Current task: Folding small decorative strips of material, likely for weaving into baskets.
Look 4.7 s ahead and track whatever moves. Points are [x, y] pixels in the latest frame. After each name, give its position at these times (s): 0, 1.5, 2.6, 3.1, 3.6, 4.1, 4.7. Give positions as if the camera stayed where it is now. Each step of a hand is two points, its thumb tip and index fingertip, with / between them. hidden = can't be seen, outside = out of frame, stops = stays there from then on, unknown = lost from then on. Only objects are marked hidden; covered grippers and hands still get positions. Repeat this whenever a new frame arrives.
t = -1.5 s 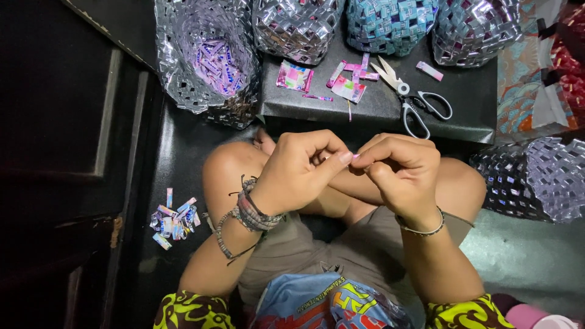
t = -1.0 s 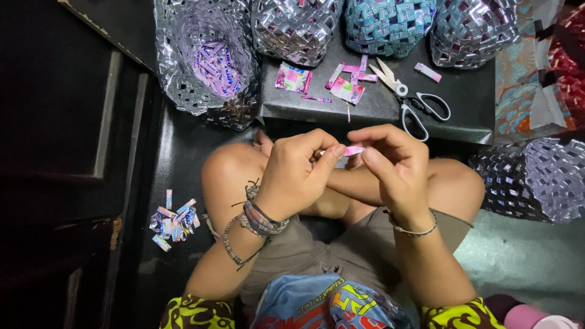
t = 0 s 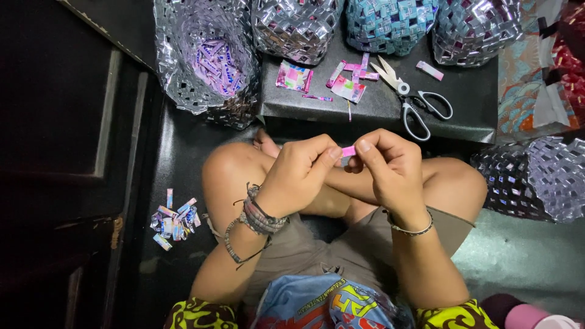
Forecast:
pink patterned foil wrapper strip: [347, 152] [344, 142] [332, 151] stops
left hand: [335, 148]/[337, 166] [339, 139]/[342, 140] [326, 153]/[328, 135] [328, 156]/[328, 137] [329, 155]/[328, 138] [334, 156]/[336, 134] [329, 154]/[333, 136]
right hand: [358, 141]/[351, 156] [362, 132]/[351, 142] [345, 155]/[343, 123] [345, 156]/[348, 122] [344, 157]/[348, 121] [344, 160]/[346, 121] [342, 159]/[342, 121]

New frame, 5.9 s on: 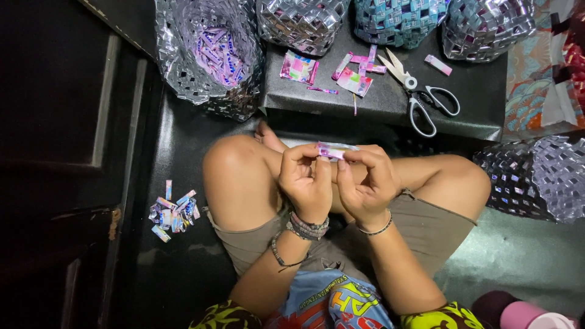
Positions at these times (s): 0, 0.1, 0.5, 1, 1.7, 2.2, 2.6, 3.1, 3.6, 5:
pink patterned foil wrapper strip: [335, 151] [334, 151] [338, 150] [340, 145] [342, 144] [357, 160] [370, 161] [371, 158] [373, 176] [372, 171]
left hand: [324, 155]/[318, 155] [325, 156]/[321, 155] [328, 155]/[327, 157] [330, 153]/[332, 157] [330, 143]/[336, 143] [350, 161]/[345, 165] [361, 168]/[346, 155] [362, 153]/[365, 149] [358, 175]/[363, 174] [363, 174]/[364, 169]
right hand: [342, 156]/[348, 152] [341, 156]/[348, 143] [344, 160]/[354, 142] [345, 152]/[357, 135] [345, 146]/[353, 141] [359, 155]/[379, 154] [381, 168]/[397, 154] [388, 159]/[385, 152] [382, 175]/[382, 171] [383, 176]/[382, 178]

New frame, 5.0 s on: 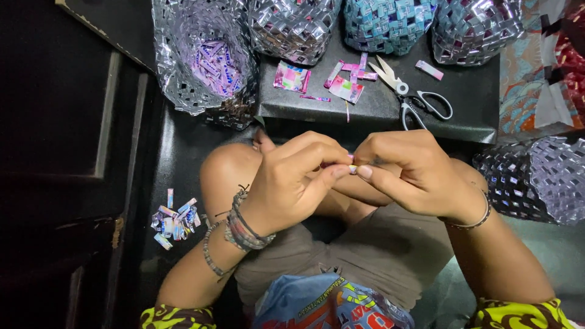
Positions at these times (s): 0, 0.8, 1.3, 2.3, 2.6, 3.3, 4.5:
pink patterned foil wrapper strip: [353, 166] [344, 149] [328, 129] [347, 157] [338, 153] stops
left hand: [343, 169]/[343, 164] [331, 159]/[330, 155] [321, 141]/[321, 144] [340, 163]/[347, 151] [331, 153]/[330, 158] [332, 150]/[336, 146] [329, 145]/[334, 147]
right hand: [364, 171]/[363, 173] [360, 155]/[360, 152] [322, 155]/[321, 136] [350, 157]/[348, 153] [351, 153]/[347, 157] [344, 151]/[344, 151] [359, 143]/[348, 153]

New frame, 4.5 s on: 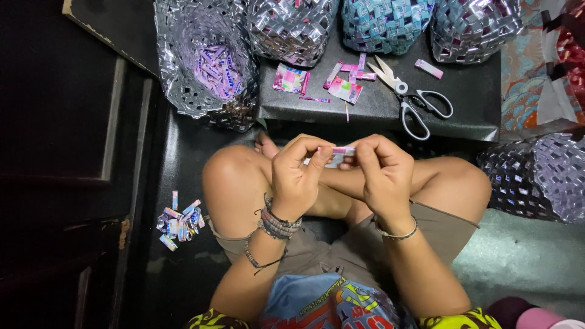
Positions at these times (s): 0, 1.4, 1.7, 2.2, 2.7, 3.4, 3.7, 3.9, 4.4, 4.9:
pink patterned foil wrapper strip: [341, 152] [327, 151] [324, 152] [315, 149] [331, 134] [324, 141] [328, 155] [330, 157] [334, 148] [327, 141]
left hand: [329, 147]/[334, 148] [323, 137]/[333, 141] [312, 133]/[326, 138] [297, 124]/[312, 132] [343, 138]/[353, 135] [332, 138]/[350, 140] [325, 136]/[347, 141] [324, 137]/[345, 141] [280, 122]/[318, 122] [327, 143]/[344, 140]
right hand: [360, 144]/[348, 154] [330, 157]/[326, 173] [328, 158]/[324, 168] [322, 157]/[319, 167] [335, 145]/[336, 149] [334, 155]/[332, 168] [332, 166]/[330, 176] [332, 166]/[329, 176] [340, 162]/[341, 170] [334, 163]/[328, 163]

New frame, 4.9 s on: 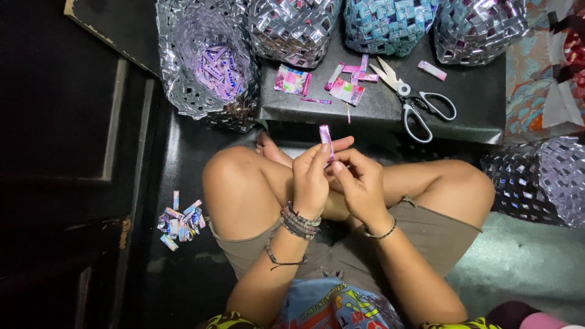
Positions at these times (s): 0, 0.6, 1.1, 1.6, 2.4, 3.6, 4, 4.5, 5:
pink patterned foil wrapper strip: [326, 142] [331, 146] [318, 140] [324, 149] [326, 147] [348, 120] [369, 84] stops
left hand: [326, 144]/[344, 141] [333, 148]/[351, 151] [320, 141]/[339, 145] [315, 134]/[333, 142] [317, 139]/[317, 124] [330, 115]/[342, 97] [323, 97]/[327, 90] [332, 88]/[329, 82] [337, 78]/[327, 76]
right hand: [333, 164]/[327, 164] [333, 164]/[334, 175] [324, 158]/[323, 167] [324, 155]/[324, 174] [344, 146]/[331, 164] [366, 122]/[367, 120] [377, 91]/[385, 86] [372, 90]/[381, 82] [372, 91]/[379, 84]

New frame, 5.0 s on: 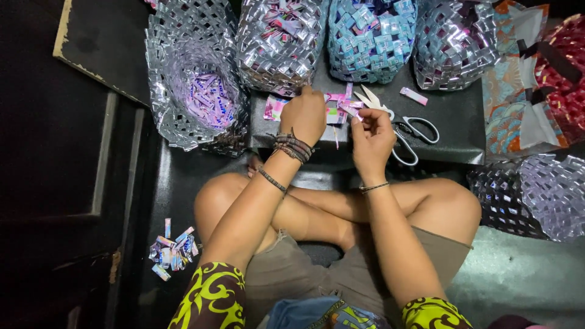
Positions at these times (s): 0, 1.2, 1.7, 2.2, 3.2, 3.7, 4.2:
pink patterned foil wrapper strip: [351, 111] [351, 110] [350, 111] [351, 111] [314, 137] [315, 140] [310, 145]
folded pink and silver strip: hidden [323, 102] hidden hidden [303, 137] stops
left hand: [322, 108]/[313, 107] [317, 109]/[311, 111] [317, 100]/[318, 103] [315, 105]/[319, 104] [299, 138]/[304, 130] [305, 139]/[309, 131] [305, 141]/[307, 120]
right hand: [355, 120]/[361, 114] [357, 121]/[359, 118] [355, 122]/[357, 118] [356, 122]/[358, 118] [320, 144]/[325, 137] [321, 146]/[321, 138] [313, 152]/[314, 144]

